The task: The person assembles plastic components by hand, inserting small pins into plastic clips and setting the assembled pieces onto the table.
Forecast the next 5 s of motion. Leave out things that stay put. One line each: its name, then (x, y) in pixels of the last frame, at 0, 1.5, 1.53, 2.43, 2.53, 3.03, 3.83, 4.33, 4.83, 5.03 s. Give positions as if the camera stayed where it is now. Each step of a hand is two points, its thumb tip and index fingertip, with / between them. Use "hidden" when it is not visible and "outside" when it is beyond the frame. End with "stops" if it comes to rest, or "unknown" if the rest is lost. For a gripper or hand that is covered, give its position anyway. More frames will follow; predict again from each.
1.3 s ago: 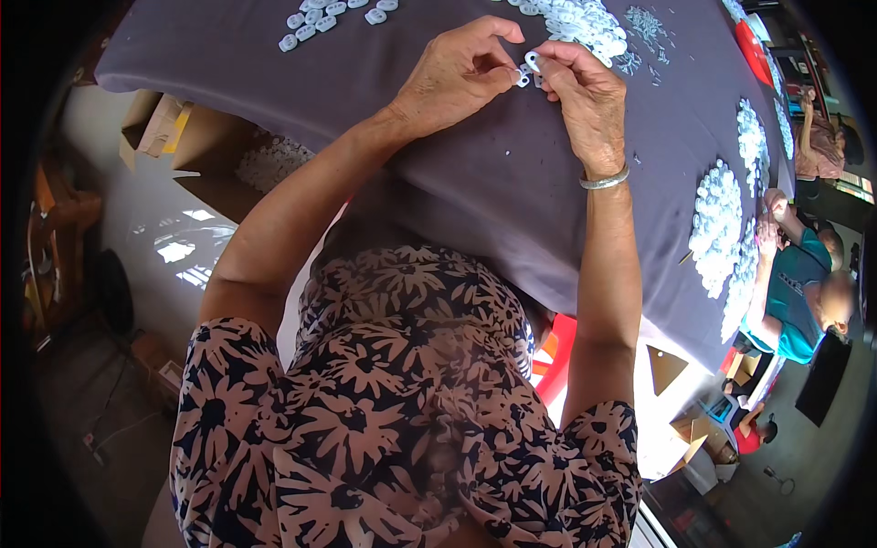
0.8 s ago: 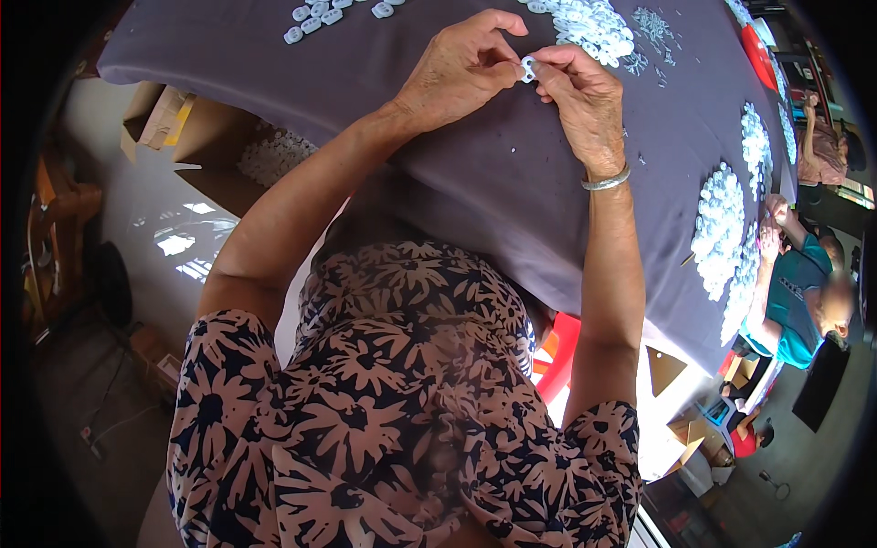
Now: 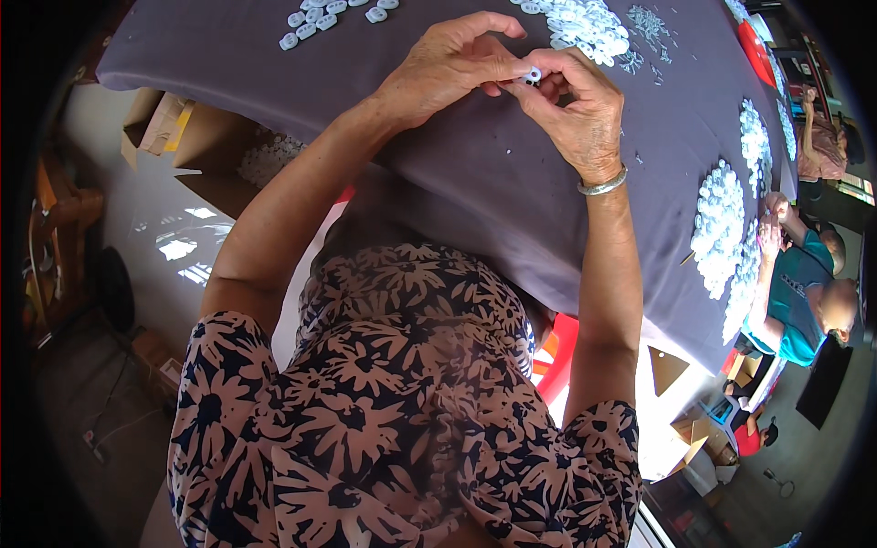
white oval plastic clip shell: (532, 74) (507, 96) (505, 96) (515, 87) (516, 86) (522, 81) (527, 66) (524, 87) (525, 93) (514, 94)
left hand: (521, 65)/(522, 40) (508, 82)/(528, 57) (506, 85)/(531, 59) (502, 89)/(526, 85) (508, 86)/(523, 85) (514, 76)/(517, 68) (519, 57)/(525, 53) (519, 74)/(524, 54) (522, 73)/(527, 59) (529, 29)/(555, 64)
right hand: (517, 82)/(530, 60) (490, 103)/(514, 99) (489, 103)/(513, 99) (488, 114)/(516, 117) (494, 112)/(519, 116) (505, 93)/(519, 88) (518, 81)/(521, 69) (498, 99)/(516, 72) (490, 103)/(528, 96) (487, 106)/(509, 87)

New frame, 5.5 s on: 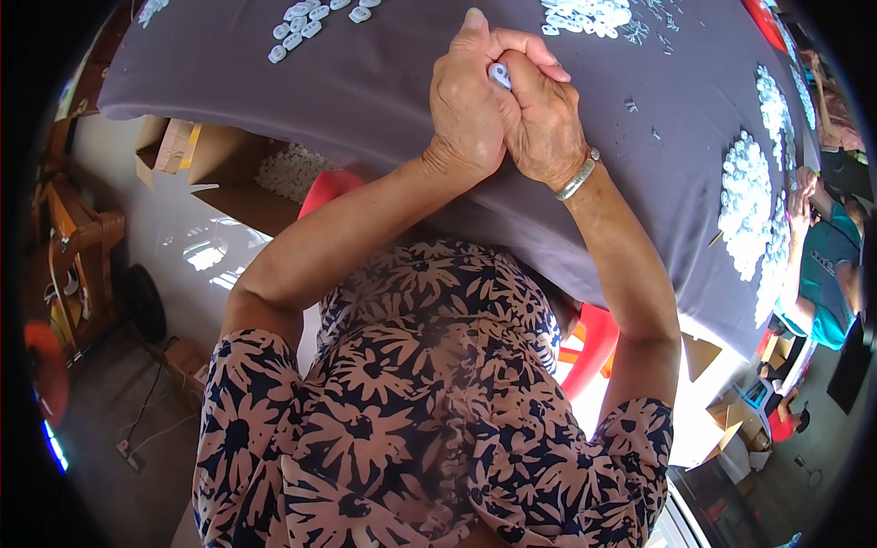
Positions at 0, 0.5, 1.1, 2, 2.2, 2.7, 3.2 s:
white oval plastic clip shell: (500, 74) (502, 64) (506, 61) (513, 53) (516, 51) (424, 22) hidden
left hand: (467, 14)/(551, 61) (468, 11)/(543, 50) (474, 10)/(542, 48) outside/(546, 23) (471, 12)/(523, 29) (418, 16)/(418, 11) (403, 5)/outside
right hand: (476, 89)/(495, 62) (479, 77)/(496, 53) (483, 80)/(498, 47) (485, 66)/(509, 47) (491, 60)/(522, 54) (494, 72)/(531, 74) (504, 66)/(538, 74)

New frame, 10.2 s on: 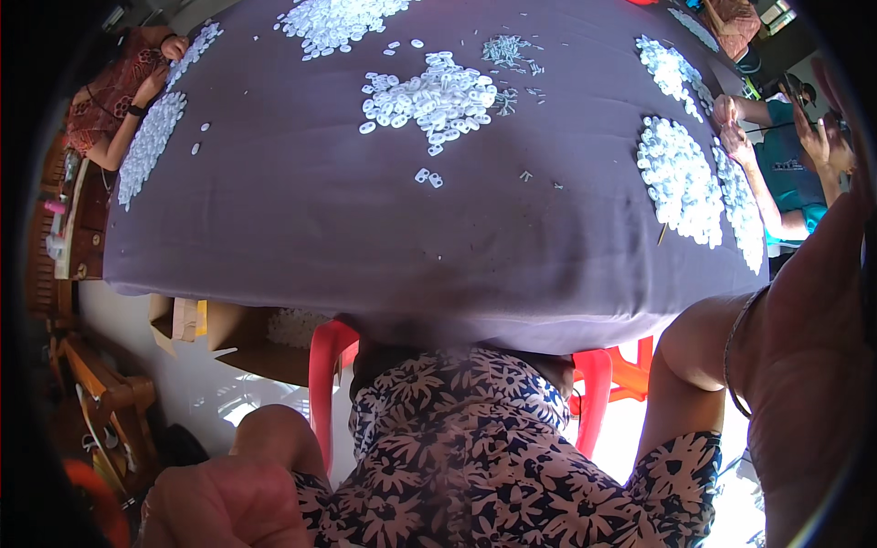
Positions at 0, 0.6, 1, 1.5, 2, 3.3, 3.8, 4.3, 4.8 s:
handful of white plastic clip parts: hidden hidden (438, 120) (418, 133) (437, 163) stops
small white plastic clip insert: hidden hidden hidden hidden hidden hidden hidden (433, 198) (397, 196)
right hand: (817, 216)/(827, 119) (823, 246)/(841, 164) (542, 86)/(534, 66) (432, 144)/(423, 127) (471, 149)/(460, 137) (500, 130)/(497, 123) (503, 129)/(487, 122) (462, 194)/(453, 179) (467, 191)/(457, 179)

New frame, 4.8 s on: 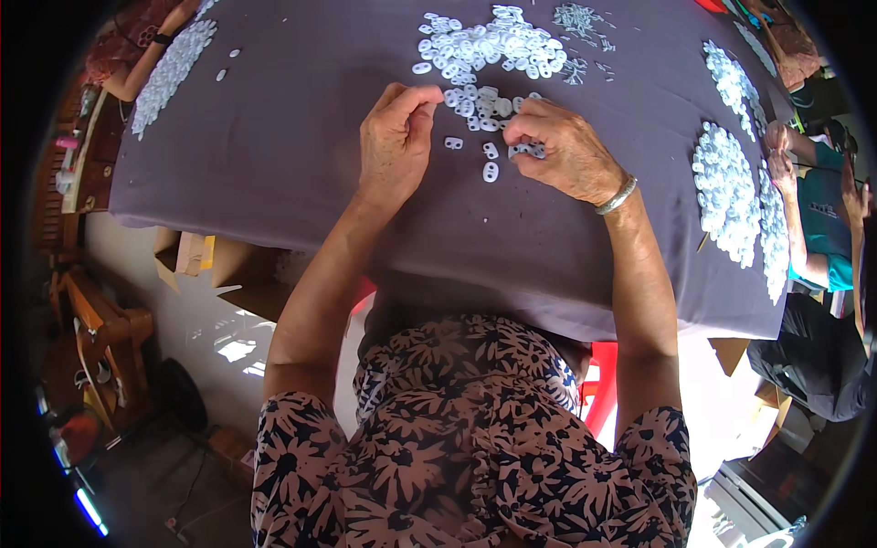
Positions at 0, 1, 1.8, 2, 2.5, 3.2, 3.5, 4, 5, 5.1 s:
small white plastic clip insert: (454, 142) (460, 132) (490, 107) (491, 110) (490, 109) (511, 128) (521, 132) stops
small metal spring pin: (585, 150) (585, 150) (585, 150) (585, 150) (585, 150) (585, 150) (583, 151) (578, 152) (523, 122) (522, 122)
left hand: (431, 110)/(443, 97) (455, 130)/(457, 126) (485, 101)/(487, 102) (483, 106)/(484, 100) (478, 112)/(478, 89) (506, 130)/(511, 107) (515, 133)/(520, 108) (522, 135)/(523, 106) (523, 133)/(516, 96) (522, 134)/(516, 97)
right hand: (527, 152)/(520, 138) (531, 108)/(532, 89) (498, 117)/(499, 99) (503, 109)/(502, 99) (504, 111)/(498, 92) (585, 123)/(583, 119) (584, 144)/(586, 140) (586, 148)/(591, 142) (532, 112)/(526, 110) (532, 113)/(525, 111)

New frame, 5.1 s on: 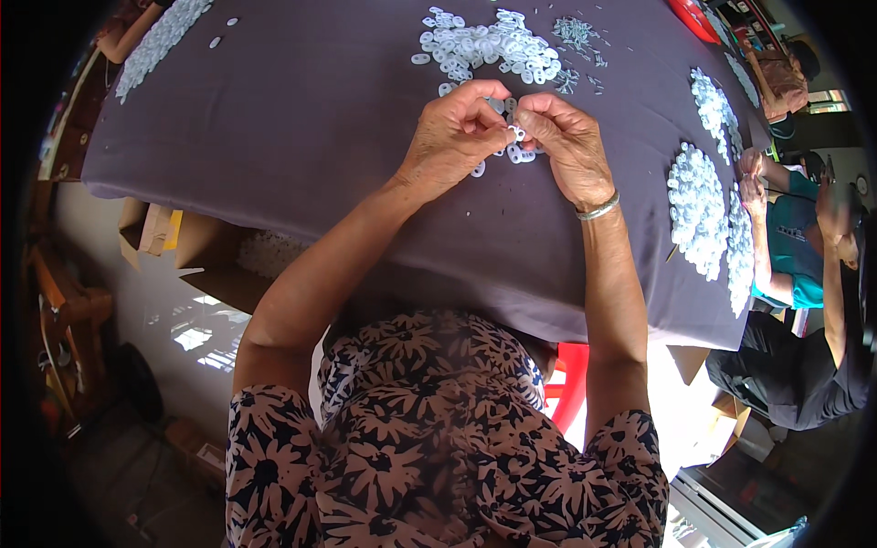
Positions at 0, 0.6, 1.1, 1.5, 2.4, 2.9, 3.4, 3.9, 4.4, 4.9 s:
small white plastic clip insert: (517, 133) (519, 137) (517, 139) (509, 136) (487, 101) (481, 91) (493, 108) (510, 133) (506, 131) (502, 130)
small metal spring pin: (515, 123) (516, 127) (515, 130) (510, 129) (489, 93) (483, 83) (495, 101) hidden hidden hidden
white oval plastic clip shell: (478, 169) (478, 169) (478, 169) (478, 169) (478, 169) (472, 165) (529, 119) (525, 115) (519, 118) (505, 120)
left hand: (512, 135)/(510, 99) (513, 137)/(512, 102) (512, 139)/(511, 103) (508, 134)/(499, 99) (482, 104)/(467, 74) (476, 94)/(461, 67) (488, 108)/(476, 79) (507, 129)/(499, 98) unknown
right hand: (524, 116)/(517, 113) (525, 117)/(516, 120) (520, 124)/(515, 129) (513, 122)/(512, 127) (506, 149)/(503, 143) (476, 169)/(484, 159) (528, 122)/(524, 114) (534, 110)/(526, 100) (529, 114)/(521, 106) (512, 117)/(506, 111)

